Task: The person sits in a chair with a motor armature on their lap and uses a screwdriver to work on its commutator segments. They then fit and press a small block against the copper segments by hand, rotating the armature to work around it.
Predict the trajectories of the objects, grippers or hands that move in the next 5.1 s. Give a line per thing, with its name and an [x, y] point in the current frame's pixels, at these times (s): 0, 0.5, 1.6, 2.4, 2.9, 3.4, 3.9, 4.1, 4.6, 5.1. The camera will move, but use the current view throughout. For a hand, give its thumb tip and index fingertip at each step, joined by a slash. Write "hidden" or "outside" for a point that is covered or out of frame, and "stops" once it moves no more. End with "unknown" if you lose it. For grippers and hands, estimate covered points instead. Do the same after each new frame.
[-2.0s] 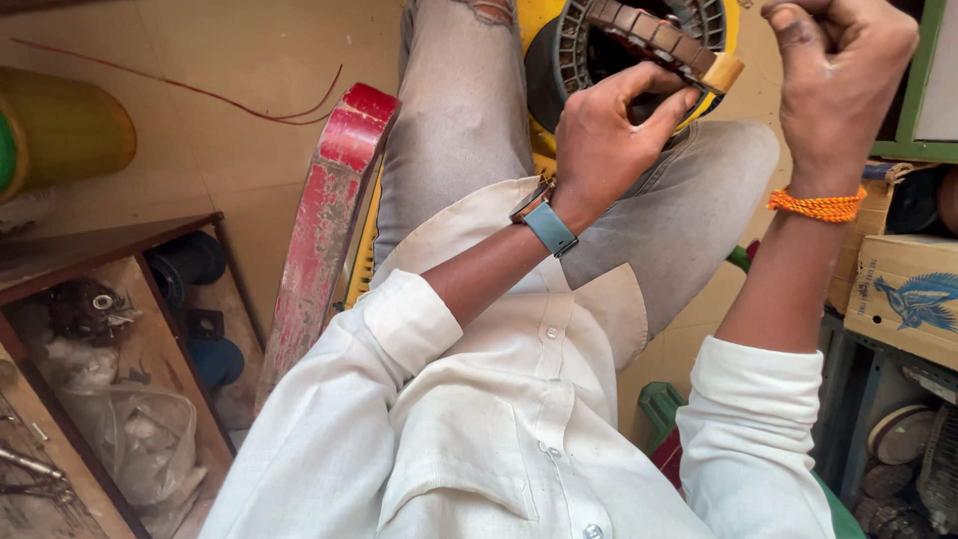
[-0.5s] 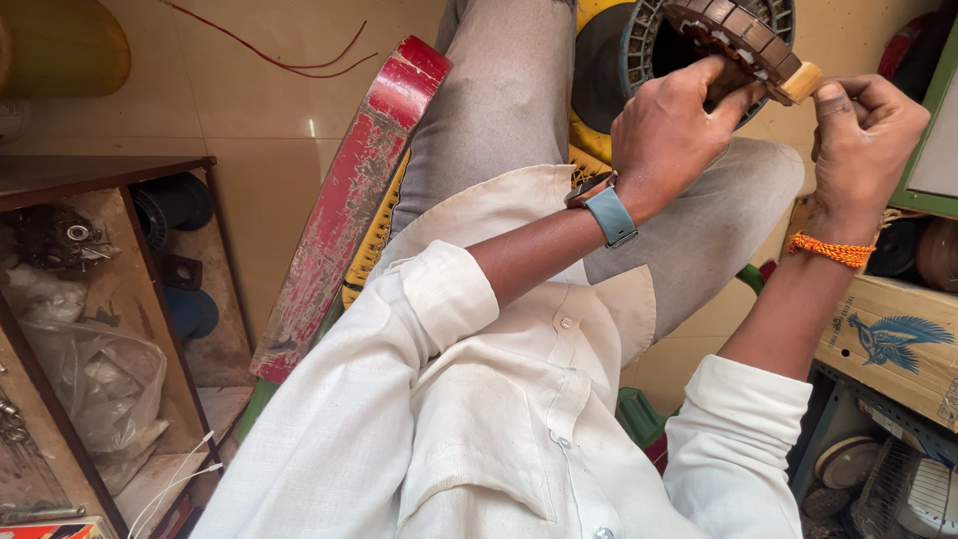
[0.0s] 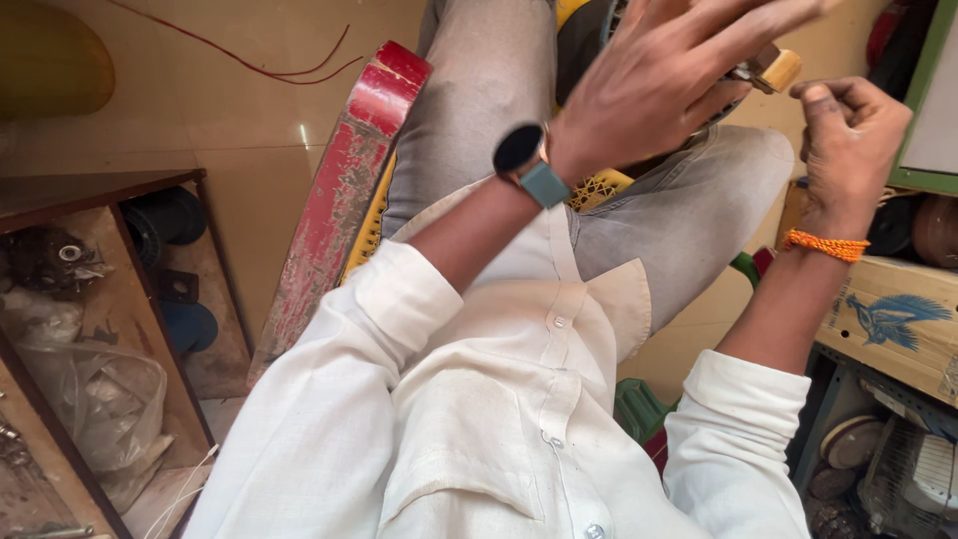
motor armature with copper windings and tan block: [744, 63] [748, 68] [746, 73] [736, 65] [731, 67] [737, 69] [733, 64] [748, 73] [714, 44] [708, 46]
left hand: [731, 77]/[795, 9] [726, 90]/outside [708, 82]/outside [703, 84]/outside [705, 77]/outside [711, 78]/outside [701, 96]/outside [693, 121]/[785, 99] [710, 133]/[714, 116] [712, 99]/[705, 92]
right hand: [808, 93]/[798, 94] [797, 107]/[783, 111] [777, 113]/[778, 109] [819, 82]/[789, 81] [781, 119]/[761, 116] [696, 126]/[698, 122] [680, 145]/[686, 139] [687, 158]/[695, 151] [757, 120]/[776, 122] [787, 37]/[803, 29]

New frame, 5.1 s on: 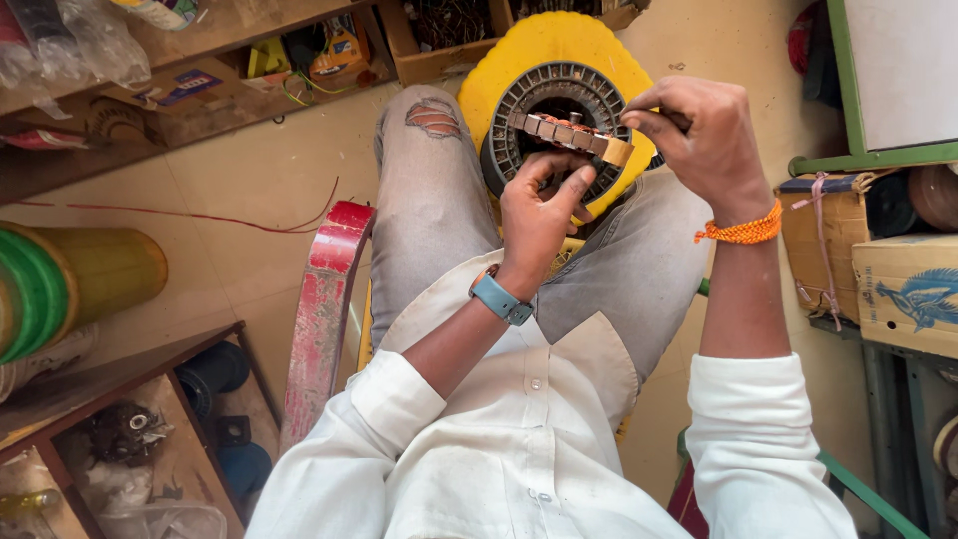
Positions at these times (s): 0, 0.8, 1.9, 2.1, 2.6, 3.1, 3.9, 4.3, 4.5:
motor armature with copper windings and tan block: [572, 136] [574, 132] [585, 150] [583, 150] [579, 148] [593, 155] [586, 143] [573, 144] [584, 140]
left hand: [589, 172]/[587, 166] [593, 156]/[591, 155] [591, 156]/[654, 58] [589, 153]/[646, 59] [586, 154]/[653, 74] [633, 170]/[670, 151] [605, 157]/[662, 113] [596, 161]/[630, 120] [607, 157]/[655, 143]
right hand: [625, 116]/[635, 107] [628, 103]/[633, 102] [647, 170]/[652, 166] [619, 181]/[624, 178] [592, 182]/[595, 181] [580, 195]/[586, 192] [582, 195]/[588, 193] stops

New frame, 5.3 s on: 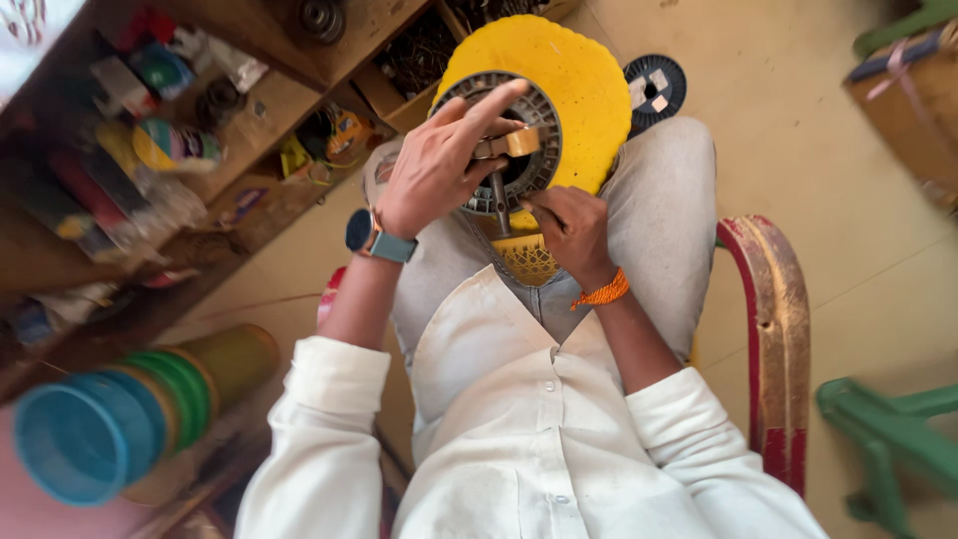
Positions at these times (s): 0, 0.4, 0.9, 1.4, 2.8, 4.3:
motor armature with copper windings and tan block: [501, 145] [492, 155] [492, 155] [492, 155] [469, 161] [495, 161]
left hand: [501, 167]/[514, 80] [469, 182]/[495, 140] [515, 231]/[516, 213] [502, 208]/[498, 198] [477, 187]/[458, 142] [491, 173]/[521, 135]
right hand: [529, 203]/[532, 202] [515, 228]/[516, 225] [556, 239]/[549, 220] [545, 122]/[564, 112] [575, 68]/[583, 62] [559, 180]/[557, 175]

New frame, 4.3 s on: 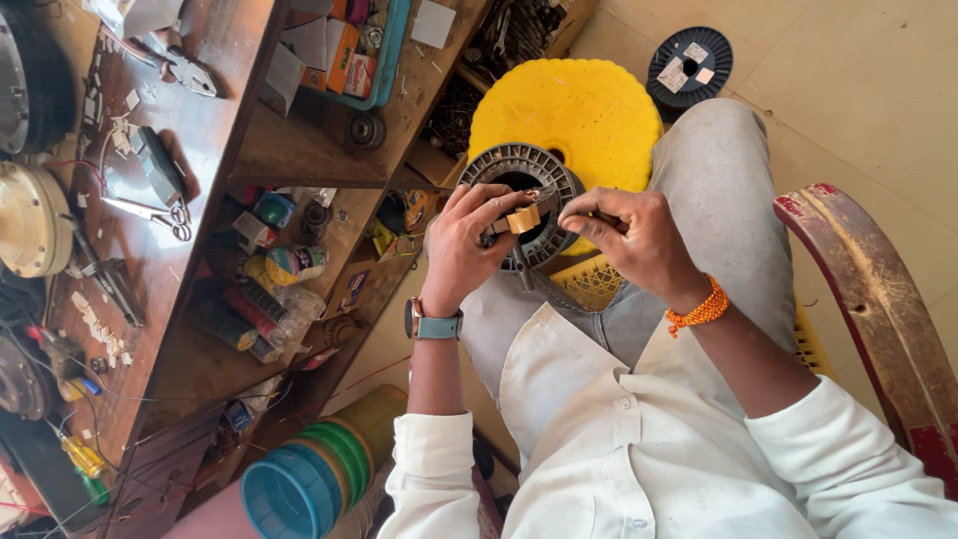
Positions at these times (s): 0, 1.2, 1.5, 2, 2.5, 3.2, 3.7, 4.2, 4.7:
motor armature with copper windings and tan block: [513, 219] [514, 219] [516, 218] [497, 219] [497, 219] [497, 219] [506, 224] [507, 222] [492, 228]
left hand: [510, 232]/[523, 195] [508, 233]/[516, 199] [508, 234]/[515, 198] [540, 283]/[536, 267] [520, 251]/[523, 241] [501, 242]/[489, 237] [511, 238]/[487, 171] [513, 236]/[476, 173] [522, 280]/[524, 262]
right hand: [567, 225]/[567, 218] [559, 267]/[550, 261] [548, 285]/[540, 279] [563, 296]/[549, 288] [505, 193]/[504, 187] [539, 135]/[547, 126] [595, 162]/[600, 157] [563, 262]/[561, 254] [546, 290]/[547, 281]

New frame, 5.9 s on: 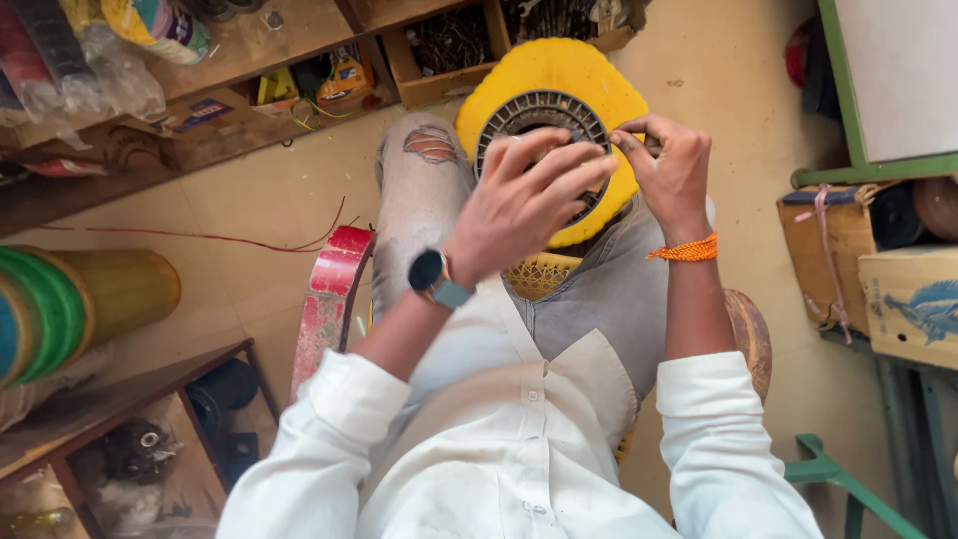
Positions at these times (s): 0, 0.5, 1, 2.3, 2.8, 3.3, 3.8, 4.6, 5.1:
motor armature with copper windings and tan block: [569, 157] [578, 172] [583, 175] [552, 165] [544, 159] [577, 172] [596, 174] [589, 178] [574, 174]
left hand: [572, 202]/[596, 161] [564, 183]/[622, 127] [562, 188]/[631, 129] [560, 207]/[548, 201] [562, 187]/[544, 186] [558, 184]/[627, 125] [563, 185]/[624, 111] [559, 186]/[607, 123] [572, 181]/[572, 118]
right hand: [618, 133]/[625, 129] [616, 209]/[616, 203] [602, 207]/[603, 199] [595, 156]/[601, 149] [582, 134]/[597, 125] [620, 180]/[629, 173] [635, 175]/[634, 168] [610, 200]/[612, 190] [604, 180]/[609, 181]

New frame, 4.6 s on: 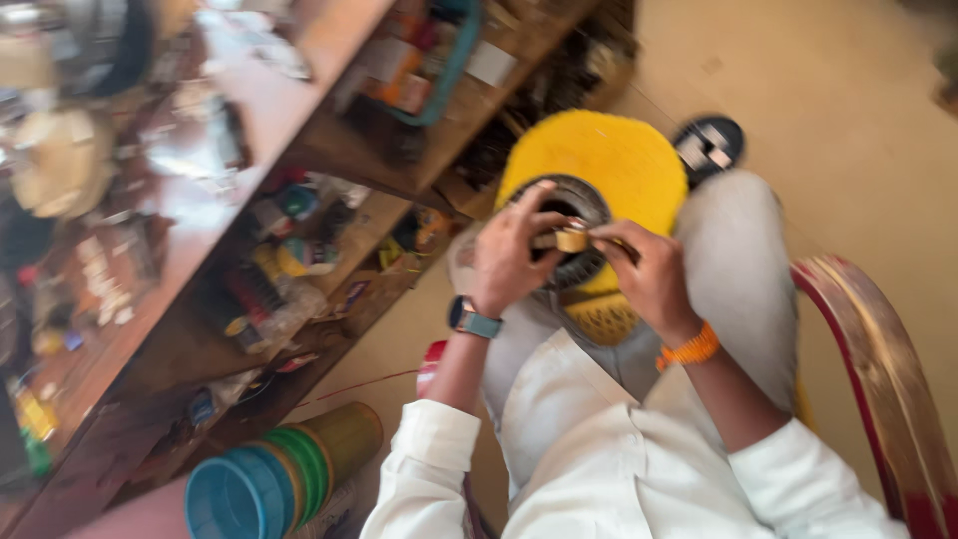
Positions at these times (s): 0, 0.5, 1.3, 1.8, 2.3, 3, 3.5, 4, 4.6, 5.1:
motor armature with copper windings and tan block: [560, 240] [545, 243] [554, 236] [553, 229] [567, 213] [570, 216] [566, 216] [546, 231] [533, 237] [534, 236]
left hand: [557, 249]/[554, 193] [561, 243]/[525, 204] [565, 237]/[525, 200] [565, 238]/[518, 188] [571, 238]/[575, 217] [571, 233]/[560, 199] [550, 247]/[535, 220] [545, 275]/[556, 255] [563, 262]/[559, 258] [559, 246]/[559, 239]
right hand: [600, 242]/[598, 233] [589, 229]/[597, 226] [580, 232]/[583, 218] [580, 238]/[587, 233] [582, 239]/[582, 231] [584, 246]/[582, 232] [580, 255]/[574, 242] [586, 279]/[580, 271] [539, 217]/[541, 211] [547, 175]/[547, 171]

